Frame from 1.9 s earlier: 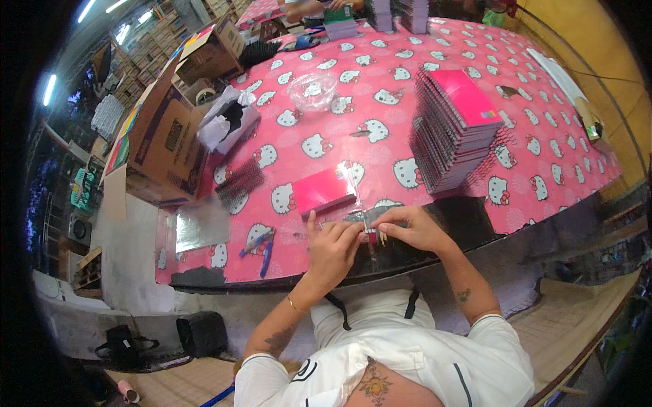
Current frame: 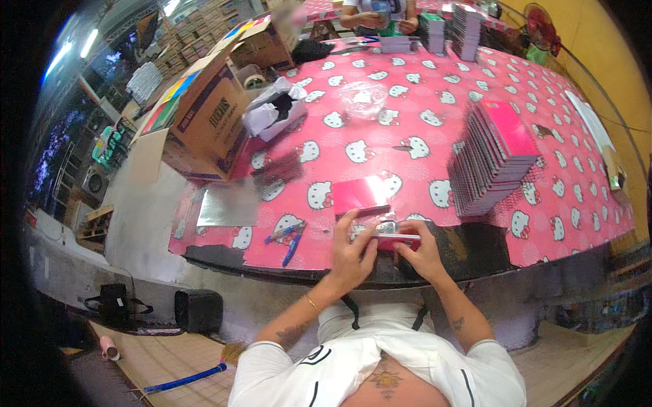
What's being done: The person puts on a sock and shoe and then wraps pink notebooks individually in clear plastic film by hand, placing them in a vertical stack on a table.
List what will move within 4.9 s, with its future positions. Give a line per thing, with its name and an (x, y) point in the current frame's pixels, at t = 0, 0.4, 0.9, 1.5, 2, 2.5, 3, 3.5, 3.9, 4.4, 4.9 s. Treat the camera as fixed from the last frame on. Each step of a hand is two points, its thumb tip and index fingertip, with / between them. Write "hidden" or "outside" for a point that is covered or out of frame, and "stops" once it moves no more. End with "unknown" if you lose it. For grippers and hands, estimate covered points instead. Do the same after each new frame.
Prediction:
pink notebook: (393, 241) (388, 237) (386, 237) (385, 240) (385, 244) (383, 243) (379, 247) (376, 247) (370, 247) (368, 247) (382, 247)
black spiral binding coil: hidden (270, 175) (333, 231) (339, 232) (348, 233) (346, 231) (343, 239) (346, 241) (353, 239) (361, 241) (374, 241)
left hand: (374, 244)/(377, 224) (286, 179)/(281, 170) (344, 236)/(343, 227) (352, 235)/(352, 227) (371, 245)/(363, 214) (387, 254)/(367, 215) (374, 242)/(368, 233) (389, 260)/(368, 225) (393, 272)/(375, 238) (395, 270)/(383, 238) (388, 252)/(389, 242)
right hand: (394, 247)/(399, 226) (398, 241)/(401, 232) (396, 243)/(392, 233) (396, 243)/(390, 233) (393, 247)/(388, 236) (391, 246)/(389, 232) (386, 250)/(380, 239) (382, 252)/(376, 238) (382, 253)/(374, 238) (381, 254)/(376, 241) (404, 249)/(398, 240)

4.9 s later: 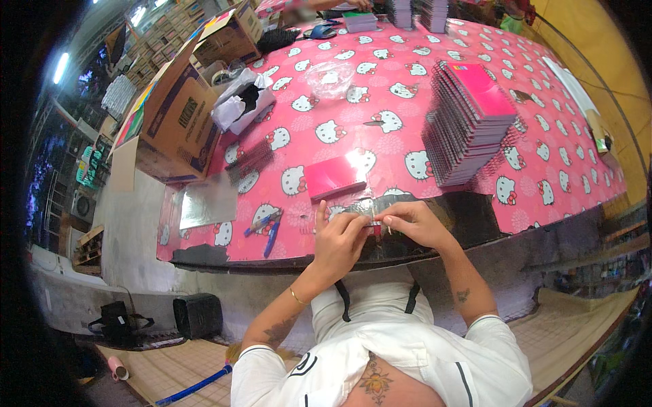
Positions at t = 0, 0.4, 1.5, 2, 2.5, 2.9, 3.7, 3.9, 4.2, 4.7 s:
pink notebook: (361, 226) (360, 227) (481, 86) stops
pink notebook: (334, 175) (334, 175) (334, 175) (333, 175) (359, 214) (365, 216) (361, 217) stops
black spiral binding coil: (351, 221) (355, 214) (462, 87) stops
black spiral binding coil: hidden hidden hidden hidden (245, 163) (300, 206) (308, 219) (308, 218) (306, 214) (309, 212)
left hand: (368, 230)/(367, 220) (363, 236)/(365, 221) (391, 140)/(399, 121) (335, 203)/(342, 190) (259, 168)/(254, 164) (314, 212)/(304, 189) (323, 221)/(324, 213) (322, 220)/(324, 215) (320, 213)/(322, 215) (338, 220)/(334, 206)
right hand: (384, 226)/(378, 217) (379, 221)/(382, 215) (505, 125)/(518, 104) (432, 208)/(434, 175) (379, 218)/(376, 209) (378, 218)/(383, 201) (373, 219)/(371, 209) stops

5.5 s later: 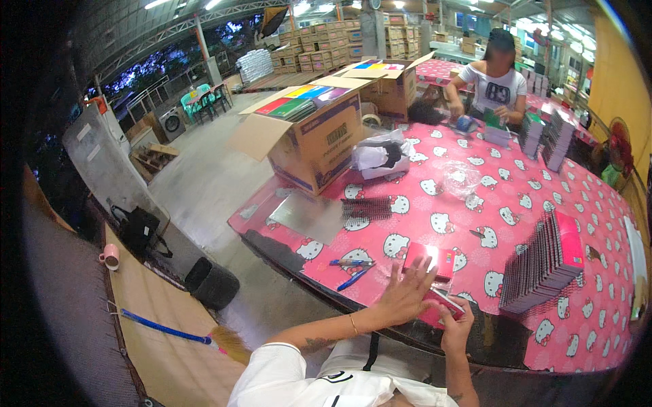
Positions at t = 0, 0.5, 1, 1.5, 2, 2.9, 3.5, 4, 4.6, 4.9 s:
black spiral binding coil: (410, 277) (408, 289) (409, 289) (410, 289) (409, 282) (416, 290) (426, 285) (429, 284) (430, 296) (432, 293)
left hand: (433, 315)/(433, 280) (427, 304)/(429, 296) (426, 303)/(428, 295) (428, 306)/(429, 291) (434, 322)/(437, 286) (435, 323)/(442, 296) (437, 332)/(441, 295) (439, 325)/(449, 295) (448, 304)/(446, 300) (438, 312)/(447, 304)
right hand: (444, 307)/(451, 300) (437, 313)/(440, 306) (435, 316)/(437, 304) (436, 315)/(437, 304) (441, 309)/(443, 299) (433, 315)/(434, 304) (437, 310)/(439, 293) (434, 309)/(436, 296) (458, 314)/(457, 307) (453, 310)/(458, 307)

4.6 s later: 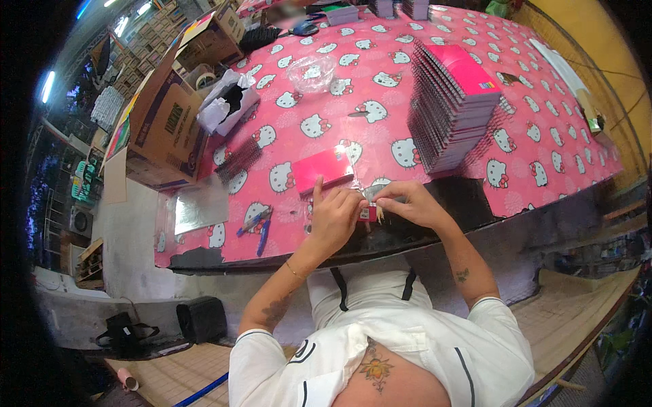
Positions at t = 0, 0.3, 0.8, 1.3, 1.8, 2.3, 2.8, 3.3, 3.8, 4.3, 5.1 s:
pink notebook: (354, 212) (354, 213) outside (461, 65) stops
pink notebook: (322, 168) (322, 168) (323, 169) (323, 171) (324, 172) (367, 206) (366, 205) (367, 205) (363, 209) (359, 212) (353, 214)
black spiral binding coil: (345, 203) (346, 200) (474, 4) (436, 69) (444, 69) stops
black spiral binding coil: hidden hidden hidden hidden hidden (233, 161) (309, 209) (310, 207) (315, 204) (312, 203) (319, 208)
left hand: (365, 203)/(361, 200) (361, 216)/(364, 203) (474, 35)/(466, 12) (435, 31)/(421, 18) (325, 193)/(329, 177) (245, 165)/(241, 163) (321, 206)/(319, 197) (327, 204)/(324, 192) (344, 206)/(336, 180) (336, 207)/(331, 194) (358, 240)/(330, 207)
right hand: (382, 206)/(379, 200) (375, 205)/(379, 200) (517, 85)/(519, 44) (485, 68)/(485, 45) (388, 191)/(383, 166) (378, 210)/(377, 202) (377, 210)/(369, 199) (377, 209)/(369, 197) (375, 212)/(368, 199) (370, 215)/(363, 202) (363, 221)/(354, 206)

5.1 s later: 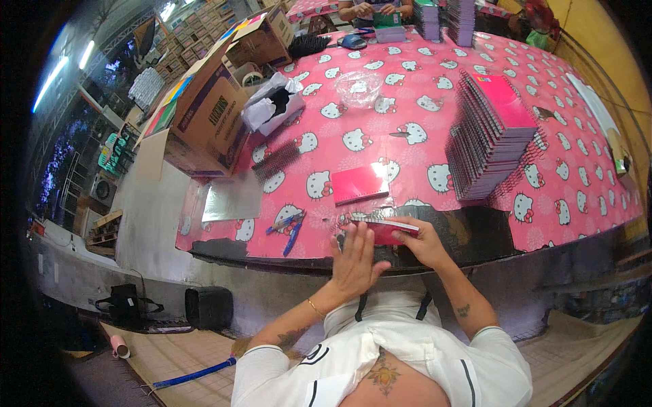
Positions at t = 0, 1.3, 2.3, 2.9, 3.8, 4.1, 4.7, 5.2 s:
pink notebook: (384, 230) (382, 233) (376, 231) (383, 233) (391, 229) (494, 82) (507, 102) (505, 99)
black spiral binding coil: (354, 219) (348, 227) (357, 224) (372, 226) (387, 216) (470, 81) (487, 100) (487, 100)
left hand: (385, 255)/(364, 219) (378, 235)/(376, 227) (403, 255)/(388, 215) (395, 233)/(394, 220) (389, 233)/(397, 219) (468, 94)/(478, 85) (473, 111)/(490, 99) (364, 213)/(370, 196)
right hand: (392, 237)/(386, 222) (392, 242)/(383, 227) (389, 242)/(381, 224) (392, 240)/(388, 223) (417, 224)/(419, 214) (524, 147)/(550, 125) (519, 133)/(538, 113) (421, 220)/(429, 201)

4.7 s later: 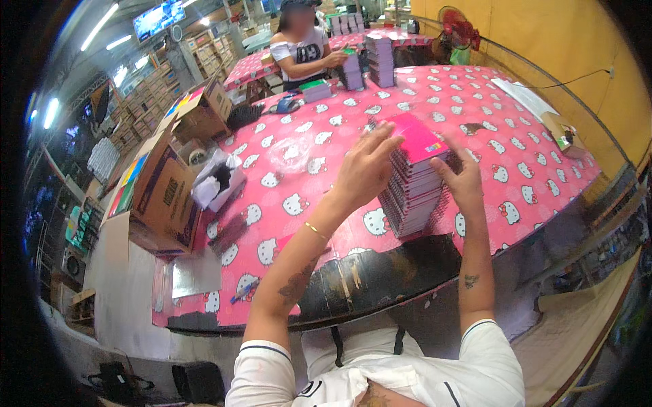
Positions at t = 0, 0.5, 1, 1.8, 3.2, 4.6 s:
pink notebook: (304, 243) (304, 243) (337, 276) stops
black spiral binding coil: hidden hidden (226, 232) (289, 278) (299, 264) (312, 278)
left hand: (383, 157)/(396, 141) (313, 270)/(314, 254) (238, 234)/(235, 228) (305, 281)/(302, 273) (337, 290)/(314, 260) (351, 294)/(322, 263)
right hand: (433, 162)/(451, 136) (362, 266)/(364, 247) (352, 275)/(351, 263) (349, 276)/(341, 266) (347, 273)/(342, 262) (344, 284)/(336, 272)

